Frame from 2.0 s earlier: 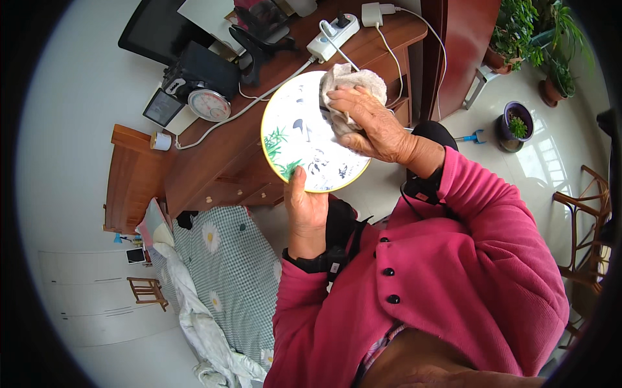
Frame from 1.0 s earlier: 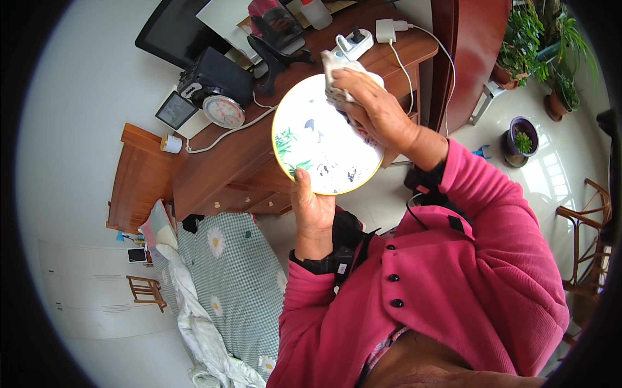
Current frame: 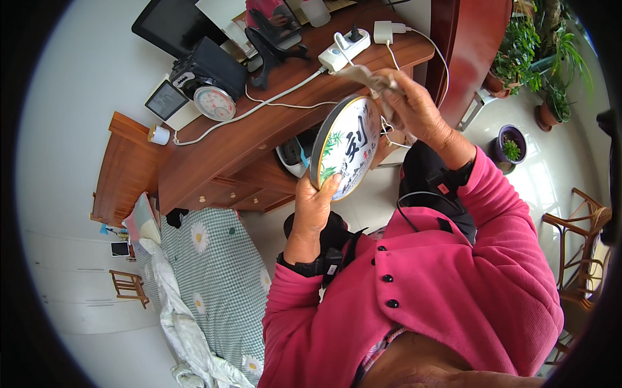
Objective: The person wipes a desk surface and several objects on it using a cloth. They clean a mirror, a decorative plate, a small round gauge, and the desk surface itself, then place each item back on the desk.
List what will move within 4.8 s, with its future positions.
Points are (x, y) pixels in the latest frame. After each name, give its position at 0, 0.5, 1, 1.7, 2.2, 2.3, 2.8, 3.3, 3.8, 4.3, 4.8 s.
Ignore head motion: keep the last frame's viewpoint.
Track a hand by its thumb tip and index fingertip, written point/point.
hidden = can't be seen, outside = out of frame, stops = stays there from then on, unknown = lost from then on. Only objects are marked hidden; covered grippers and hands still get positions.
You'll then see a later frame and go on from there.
round decorative calligraphy plate: (347, 146) (333, 146) (291, 136) (279, 119) (268, 118) (266, 116) (265, 118) (266, 115) (274, 110) (282, 107) (270, 111)
beige cleaning cloth: (374, 89) (327, 132) (389, 120) (337, 113) (313, 194) (321, 198) (343, 104) (300, 158) (317, 73) (322, 83) (386, 110)
left hand: (337, 176)/(335, 160) (328, 176)/(318, 158) (258, 171)/(262, 147) (250, 151)/(258, 129) (245, 149)/(256, 128) (245, 151)/(253, 127) (239, 154)/(248, 129) (240, 147)/(258, 124) (242, 143)/(248, 120) (248, 143)/(255, 114) (226, 147)/(237, 122)
right hand: (385, 97)/(377, 84) (324, 187)/(302, 182) (393, 93)/(384, 86) (332, 116)/(333, 92) (298, 172)/(304, 159) (305, 189)/(303, 172) (343, 118)/(344, 100) (304, 183)/(299, 169) (326, 100)/(320, 80) (318, 117)/(315, 102) (375, 85)/(372, 81)

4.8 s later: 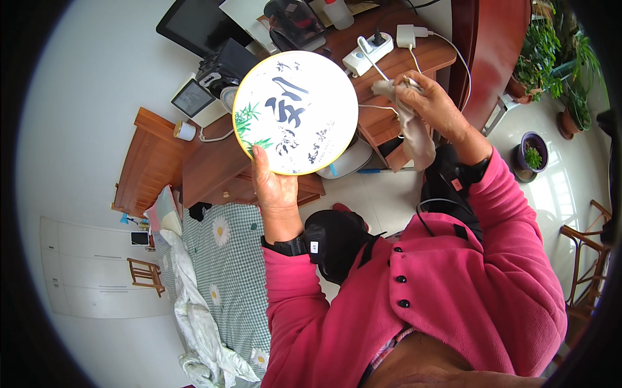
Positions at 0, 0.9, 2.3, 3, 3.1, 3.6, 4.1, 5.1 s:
round decorative calligraphy plate: (295, 113) (297, 116) (285, 32) (290, 34) (291, 33) (291, 33) (295, 33) (298, 27)
beige cleaning cloth: (408, 114) (389, 118) (361, 47) stops
black plate stand: (301, 51) (301, 51) (301, 51) (301, 51) (301, 51) (296, 63) (291, 73) (292, 69)
left hand: (252, 146)/(263, 122) (245, 141)/(256, 117) (257, 42)/(251, 43) (262, 43)/(253, 39) (262, 48)/(251, 44) (292, 72)/(287, 69) (295, 76)/(294, 78) (293, 73)/(296, 81)
right hand: (397, 89)/(395, 86) (344, 96)/(342, 94) (324, 22)/(324, 20) (324, 22)/(327, 22) (325, 22)/(328, 22) (324, 24)/(328, 20) (327, 38)/(333, 31) (327, 36)/(331, 25)

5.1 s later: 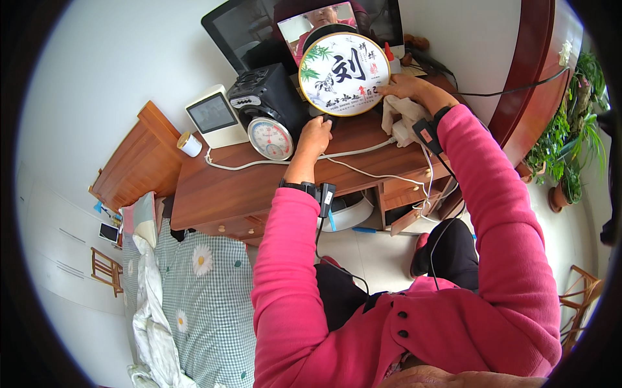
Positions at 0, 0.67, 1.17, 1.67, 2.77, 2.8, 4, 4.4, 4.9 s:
beige cleaning cloth: (401, 116) (388, 199) (325, 228) (363, 251) (415, 208) (427, 198) (479, 134) (435, 165) (399, 150)
left hand: (329, 122)/(327, 130) (332, 241)/(330, 205) (334, 236)/(331, 221) (344, 236)/(360, 229) (366, 250)/(359, 226) (360, 249)/(357, 230) (320, 265)/(320, 263) stops
right hand: (374, 92)/(376, 82) (373, 170)/(371, 167) (343, 260)/(335, 225) (369, 268)/(361, 233) (415, 215)/(418, 199) (428, 205)/(431, 190) (487, 139)/(479, 121) (446, 176)/(436, 154) (407, 156)/(402, 146)

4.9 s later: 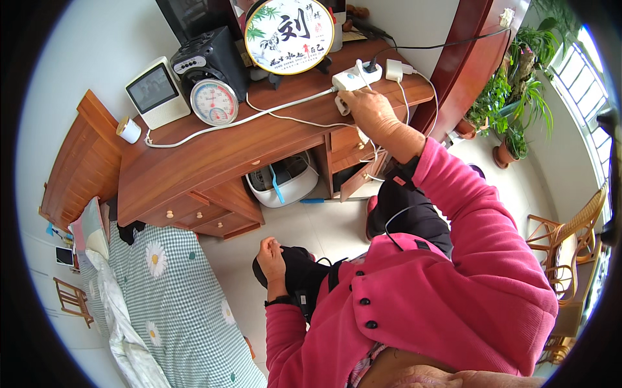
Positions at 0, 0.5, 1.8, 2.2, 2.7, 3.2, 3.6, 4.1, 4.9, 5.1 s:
beige cleaning cloth: (345, 104) (358, 120) (350, 127) (282, 90) (306, 84) (339, 85) (348, 110) (302, 130) (307, 92) (274, 126)
white power strip with cords: (357, 77) (357, 77) (357, 77) (360, 78) (348, 91) (351, 84) (353, 79) (357, 71) (356, 66) (355, 66)
left hand: (274, 240)/(274, 239) (274, 241)/(274, 239) (274, 122)/(271, 119) (281, 128)/(274, 126) (282, 128)/(274, 124) (279, 128)/(275, 123) (275, 115)/(269, 113) (273, 84)/(268, 85) (276, 79)/(269, 80) (275, 78)/(269, 79)
right hand: (353, 108)/(347, 100) (366, 120)/(351, 110) (355, 127)/(343, 111) (290, 88)/(275, 86) (302, 87)/(291, 83) (344, 83)/(327, 67) (347, 114)/(338, 94) (310, 140)/(295, 113) (314, 93)/(307, 85) (283, 126)/(274, 124)

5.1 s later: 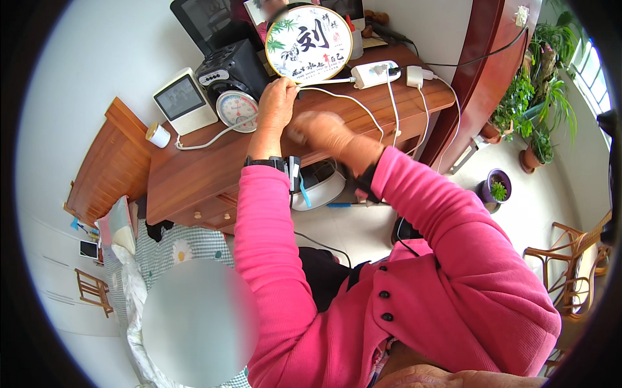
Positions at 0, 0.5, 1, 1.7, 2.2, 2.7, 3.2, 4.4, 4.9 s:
beige cleaning cloth: (298, 134) (308, 131) (315, 142) (326, 161) (311, 135) (311, 136) (312, 135) (319, 122) (323, 119)
small round gauge: (237, 112) (237, 112) (237, 112) (237, 112) (237, 112) (237, 112) (206, 146) (265, 127) (291, 122)
left hand: (297, 88)/(292, 88) (286, 99)/(290, 94) (283, 95)/(288, 93) (285, 110)/(289, 107) (233, 141)/(233, 136) (218, 138)/(210, 137) (199, 158)/(191, 156) (242, 155)/(231, 147) (265, 149)/(259, 134)
right hand: (307, 134)/(299, 132) (320, 143)/(304, 127) (275, 110)/(274, 108) (332, 163)/(319, 156) (321, 132)/(313, 128) (321, 134)/(312, 128) (322, 136)/(311, 128) (323, 117)/(316, 110) (316, 113)/(313, 105)

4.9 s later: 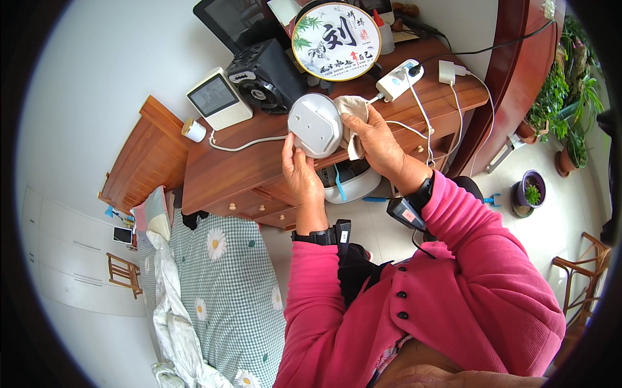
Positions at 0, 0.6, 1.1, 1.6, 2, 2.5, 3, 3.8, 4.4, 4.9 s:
beige cleaning cloth: (352, 118) (318, 144) (321, 132) (286, 155) (349, 128) (309, 145) (342, 195) (325, 163) (364, 143) (309, 196)
small round gauge: (315, 125) (295, 136) (287, 147) (298, 154) (284, 159) (287, 161) (276, 166) (321, 156) (308, 165) (310, 158)
left hand: (297, 146)/(290, 131) (273, 161)/(292, 127) (259, 173)/(288, 131) (269, 176)/(290, 136) (253, 189)/(285, 137) (263, 190)/(282, 139) (251, 197)/(272, 145) (283, 176)/(315, 144) (297, 175)/(310, 147) (329, 173)/(314, 155)
right hand: (345, 113)/(342, 104) (321, 150)/(310, 126) (325, 138)/(315, 114) (299, 163)/(282, 146) (356, 129)/(342, 110) (318, 150)/(300, 133) (343, 198)/(324, 180) (330, 165)/(313, 152) (370, 147)/(350, 128) (326, 198)/(300, 194)

